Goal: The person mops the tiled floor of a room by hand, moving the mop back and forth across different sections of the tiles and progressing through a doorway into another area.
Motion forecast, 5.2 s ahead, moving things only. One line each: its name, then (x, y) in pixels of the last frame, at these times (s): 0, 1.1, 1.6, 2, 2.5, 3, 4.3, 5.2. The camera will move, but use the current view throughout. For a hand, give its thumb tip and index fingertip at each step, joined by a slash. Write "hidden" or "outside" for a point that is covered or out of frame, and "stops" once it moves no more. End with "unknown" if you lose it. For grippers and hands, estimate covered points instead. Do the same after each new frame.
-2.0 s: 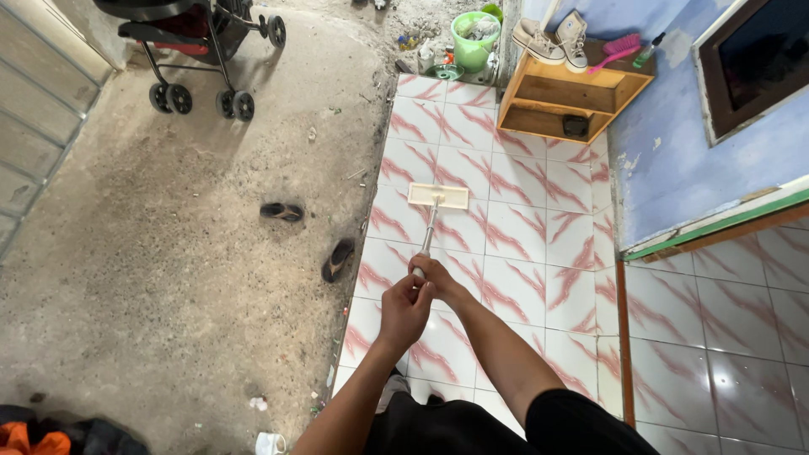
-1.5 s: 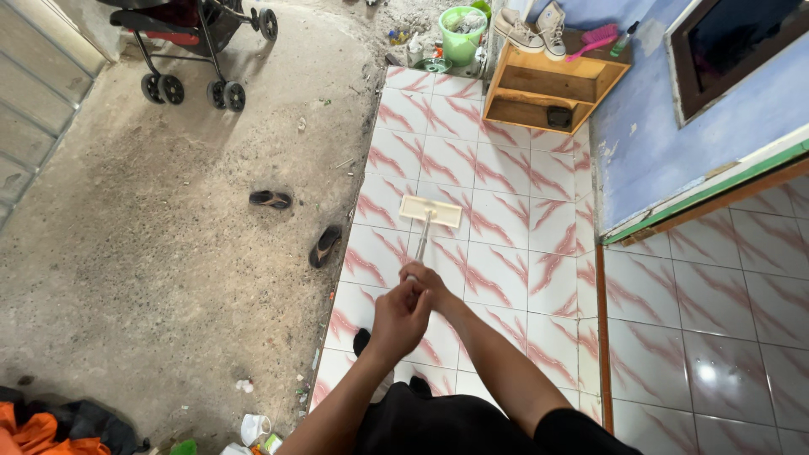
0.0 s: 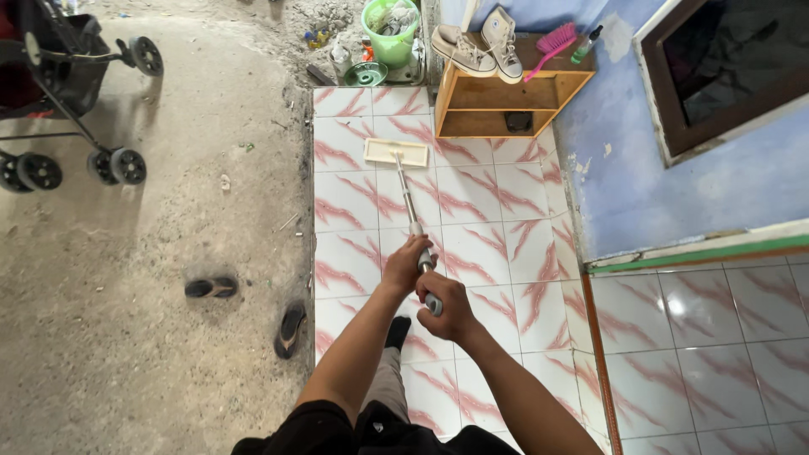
flat mop with cream head and metal handle: (410, 205) (429, 162) (505, 303) (541, 324) (518, 208) (538, 219) (657, 435) (615, 196)
left hand: (436, 255)/(429, 244) (457, 241)/(445, 215) (544, 381)/(536, 356) (578, 398)/(564, 371) (525, 273)/(524, 250) (555, 294)/(544, 265) outside (623, 264)/(612, 241)
right hand: (424, 308)/(428, 297) (442, 258)/(443, 254) (565, 428)/(566, 430) outside/(600, 452) (540, 307)/(542, 304) (564, 326)/(566, 322) outside (654, 297)/(655, 294)

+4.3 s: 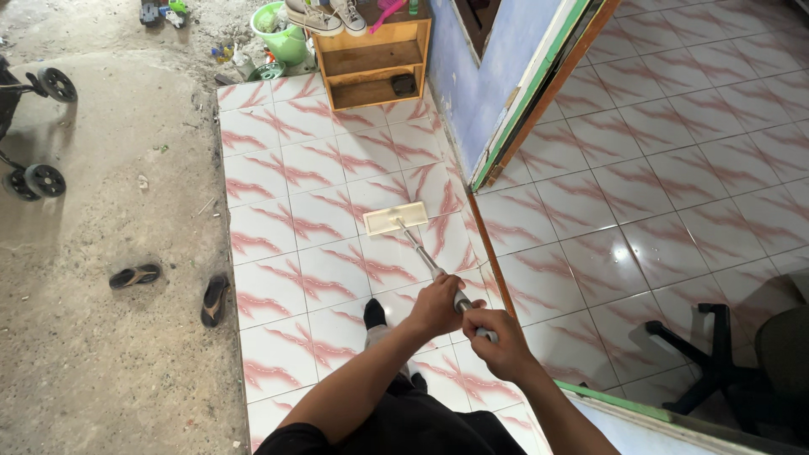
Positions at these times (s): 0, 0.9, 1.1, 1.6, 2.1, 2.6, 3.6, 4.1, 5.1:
flat mop with cream head and metal handle: (422, 253) (415, 102) (416, 98) (464, 145) (514, 223) (483, 169) (422, 83) (422, 160) (378, 147)
left hand: (481, 306)/(460, 287) (445, 163)/(435, 146) (449, 161)/(436, 140) (514, 215)/(490, 197) (563, 287)/(545, 264) (529, 226)/(508, 213) (459, 143)/(446, 131) (468, 220)/(448, 211) (412, 207)/(411, 191)
right hand: (476, 339)/(478, 338) (437, 164)/(439, 163) (439, 163)/(441, 160) (512, 226)/(515, 221) (600, 302)/(598, 301) (534, 244)/(536, 242) (452, 147)/(455, 145) (463, 243)/(467, 237) (414, 219)/(417, 213)

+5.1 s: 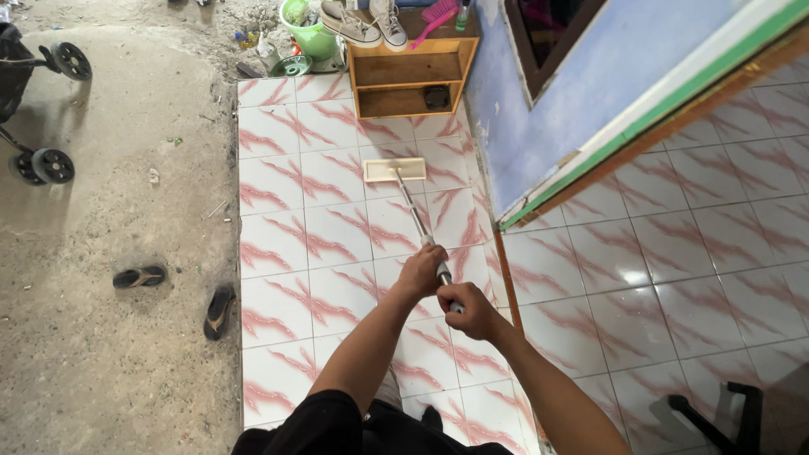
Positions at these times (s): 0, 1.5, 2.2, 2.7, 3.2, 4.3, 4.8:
flat mop with cream head and metal handle: (415, 214) (358, 367) (332, 257) (310, 153) (296, 196) (250, 277) (236, 151)
left hand: (444, 276)/(445, 259) (427, 416)/(414, 404) (373, 310)/(373, 297) (340, 216)/(343, 201) (335, 266)/(335, 251) (311, 342)/(304, 321) (277, 220)/(277, 204)
right hand: (450, 315)/(454, 307) outside (347, 341)/(359, 355) (311, 226)/(321, 236) (302, 285)/(313, 298) (264, 383)/(277, 400) (224, 234)/(233, 246)

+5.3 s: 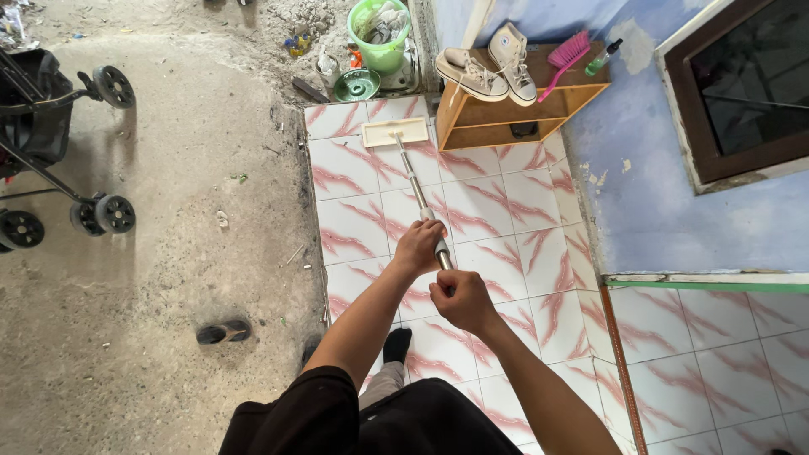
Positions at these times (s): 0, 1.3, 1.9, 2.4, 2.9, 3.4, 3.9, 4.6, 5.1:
flat mop with cream head and metal handle: (415, 185) (413, 303) outside (388, 343) (389, 454) outside outside (333, 315) (308, 183)
left hand: (441, 254)/(442, 236) (449, 349)/(444, 335) outside (420, 388)/(419, 365) outside outside outside (381, 368)/(374, 355) (352, 249)/(345, 235)
right hand: (432, 286)/(448, 299) (443, 401)/(464, 418) outside outside outside outside outside (352, 448)/outside (315, 296)/(333, 304)

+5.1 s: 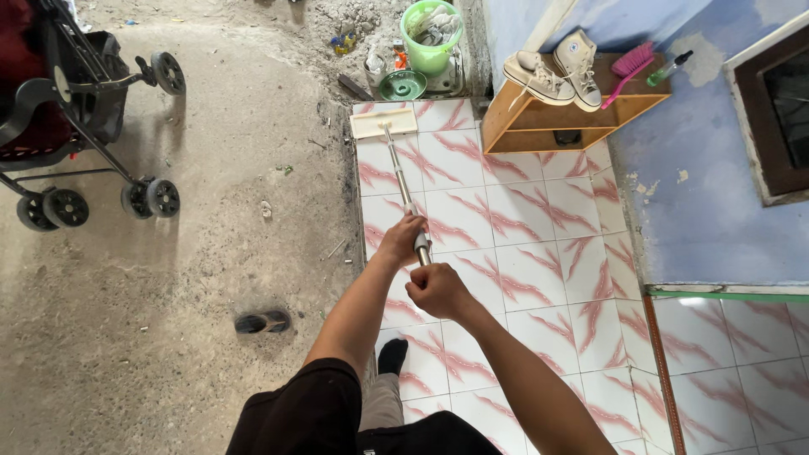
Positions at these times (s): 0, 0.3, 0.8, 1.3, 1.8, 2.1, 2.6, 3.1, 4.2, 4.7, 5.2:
flat mop with cream head and metal handle: (399, 176) (391, 152) (390, 188) (408, 273) (471, 409) outside (433, 445) outside outside outside outside
left hand: (429, 244)/(423, 230) (418, 219)/(413, 201) (432, 272)/(416, 252) (441, 330)/(438, 315) outside/(511, 437) outside outside outside outside outside outside
right hand: (411, 286)/(430, 295) (396, 246)/(414, 255) (406, 305)/(426, 313) (436, 375)/(460, 385) outside outside outside outside outside outside outside

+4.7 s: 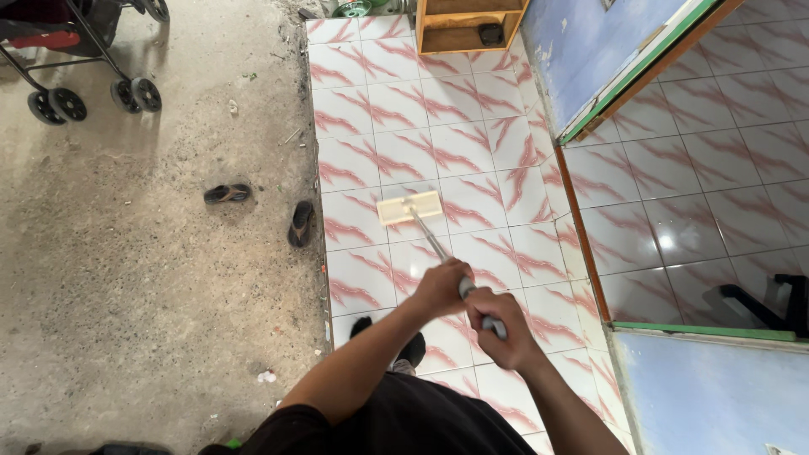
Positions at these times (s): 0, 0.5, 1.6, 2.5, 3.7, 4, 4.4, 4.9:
flat mop with cream head and metal handle: (431, 239) (424, 200) (498, 329) (442, 296) (350, 302) (342, 271) (362, 321) (398, 351)
left hand: (476, 297)/(468, 283) (462, 258)/(452, 245) (550, 370)/(533, 362) (472, 334)/(470, 325) (403, 346)/(397, 338) (382, 315)/(378, 305) (396, 367)/(394, 357) (431, 392)/(423, 378)
right hand: (487, 334)/(488, 326) (458, 288)/(458, 284) outside/(596, 451) (499, 401)/(498, 396) (412, 416)/(415, 411) (376, 373)/(378, 367) (397, 451)/(401, 444) outside

